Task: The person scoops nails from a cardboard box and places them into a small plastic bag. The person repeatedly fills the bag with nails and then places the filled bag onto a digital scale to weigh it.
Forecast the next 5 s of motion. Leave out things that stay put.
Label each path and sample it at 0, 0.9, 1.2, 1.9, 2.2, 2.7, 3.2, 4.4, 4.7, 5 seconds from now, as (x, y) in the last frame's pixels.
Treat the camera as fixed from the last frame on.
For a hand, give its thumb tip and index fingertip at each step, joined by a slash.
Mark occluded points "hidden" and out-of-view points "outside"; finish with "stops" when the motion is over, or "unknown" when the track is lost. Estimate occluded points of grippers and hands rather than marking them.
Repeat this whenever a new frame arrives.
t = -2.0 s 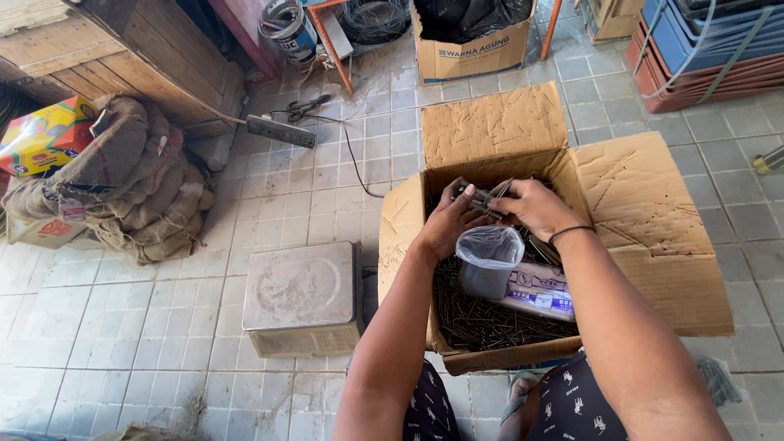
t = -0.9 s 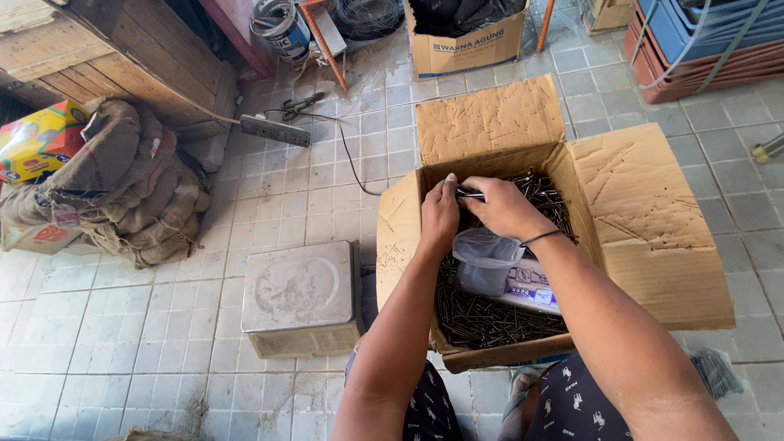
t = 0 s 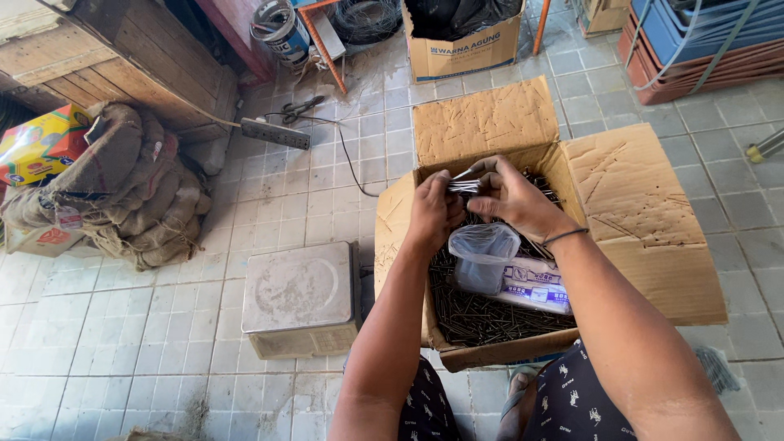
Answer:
bunch of dark nails: (464, 185) (486, 184) (478, 219) (472, 237) hidden hidden hidden hidden hidden hidden
bunch of dark nails: hidden hidden hidden hidden hidden hidden hidden hidden (523, 213) (525, 174)
left hand: (449, 171)/(455, 179) (444, 171)/(462, 192) (467, 236)/(451, 237) (463, 230)/(457, 222) (460, 230)/(457, 220) (456, 228)/(451, 219) (446, 198)/(433, 202) (454, 201)/(442, 209) (435, 190)/(433, 200) (435, 182)/(435, 185)
right hand: (465, 204)/(473, 172) (469, 191)/(467, 185) (467, 231)/(474, 216) (478, 246)/(482, 242) (477, 246)/(474, 245) (490, 229)/(481, 229) (502, 215)/(503, 201) (515, 215)/(513, 221) (519, 203)/(513, 201) (533, 172)/(530, 168)

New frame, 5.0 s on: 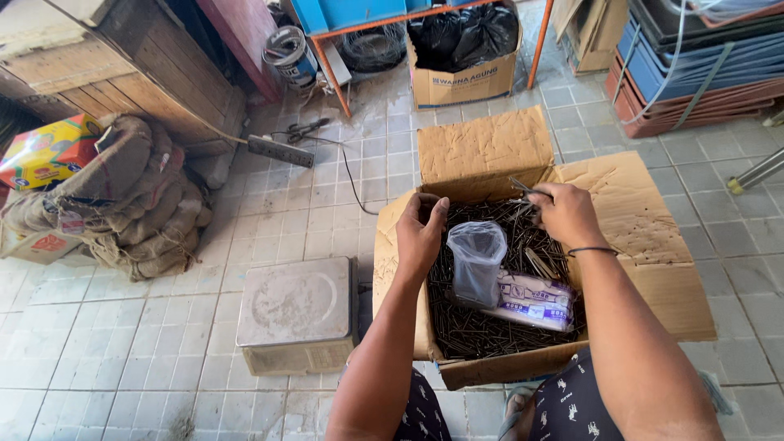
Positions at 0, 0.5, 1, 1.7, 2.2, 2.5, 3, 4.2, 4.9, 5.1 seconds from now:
small clear plastic bag: (475, 262) (475, 262) (475, 262) (475, 262) (489, 264) (488, 267) (483, 272) (483, 283) (481, 275) (479, 276)
bunch of dark nails: (527, 195) (438, 219) (464, 212) (485, 214) (488, 219) (489, 228) hidden hidden hidden hidden
left hand: (444, 199)/(443, 202) (405, 187)/(437, 183) (450, 192)/(457, 211) (480, 198)/(467, 209) (481, 210)/(458, 221) (479, 225)/(471, 223) (472, 238)/(470, 227) (478, 257)/(477, 248) (471, 247)/(469, 238) (474, 250)/(472, 241)
right hand: (535, 193)/(532, 189) (450, 225)/(437, 221) (480, 220)/(467, 214) (478, 225)/(480, 221) (478, 228)/(482, 223) (479, 243)/(475, 239) (490, 259)/(487, 261) (481, 264)/(482, 266) stops

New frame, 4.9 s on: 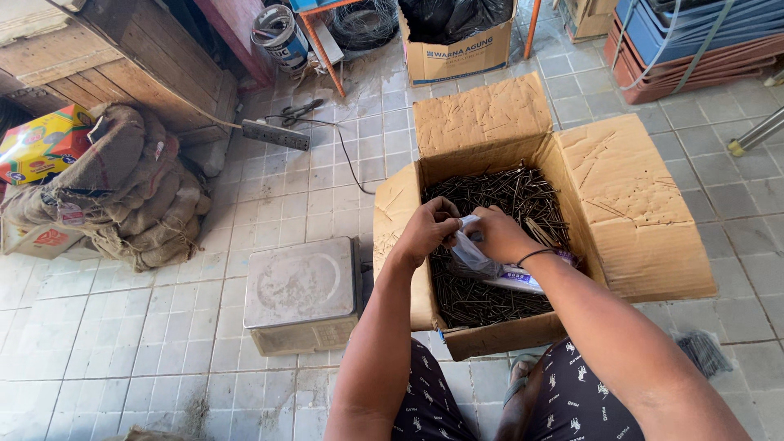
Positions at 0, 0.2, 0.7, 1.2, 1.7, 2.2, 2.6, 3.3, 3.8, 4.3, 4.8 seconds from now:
small clear plastic bag: (470, 250) (468, 251) (471, 251) (479, 232) (477, 228) (464, 206) (357, 165) (263, 277) (275, 285) (262, 288) (260, 288)
left hand: (461, 224)/(459, 215) (465, 226)/(462, 217) (472, 235)/(444, 219) (463, 222)/(457, 221) (468, 225)/(460, 225) (442, 178)/(430, 181) (314, 136)/(305, 143) (231, 276)/(227, 274) (250, 289)/(247, 285) (246, 284)/(236, 292) (245, 283)/(236, 294)
right hand: (472, 244)/(469, 240) (472, 245)/(469, 243) (492, 247)/(504, 261) (494, 214)/(499, 212) (483, 215)/(474, 188) (480, 170)/(487, 162) (362, 114)/(370, 101) (274, 245)/(272, 239) (281, 265)/(289, 250) (251, 266)/(288, 251) (250, 269)/(285, 256)

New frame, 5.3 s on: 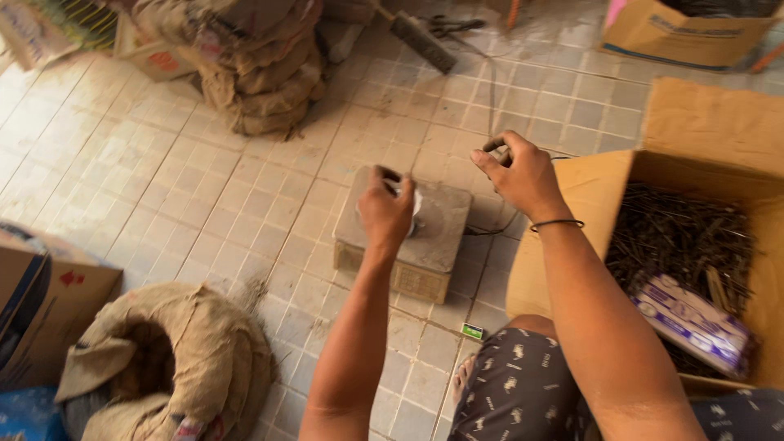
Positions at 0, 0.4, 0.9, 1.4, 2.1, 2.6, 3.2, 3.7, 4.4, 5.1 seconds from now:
small bunch of dark nails: hidden hidden hidden (684, 236) (637, 237) (642, 242) (721, 220) (736, 227) (643, 190) (405, 196)
left hand: (408, 176)/(395, 176) (658, 216)/(656, 205) (657, 247)/(661, 226) (676, 245)/(680, 228) (616, 233)/(616, 237) (641, 239)/(637, 236) (704, 222)/(705, 223) (727, 232)/(729, 240) (622, 168)/(616, 186) (397, 182)/(398, 208)
right hand: (474, 155)/(486, 153) (696, 219)/(699, 212) (671, 253)/(667, 230) (708, 244)/(691, 229) (664, 243)/(650, 230) (661, 251)/(654, 244) (749, 247)/(738, 240) (740, 227)/(746, 213) (640, 192)/(646, 181) (392, 202)/(397, 185)

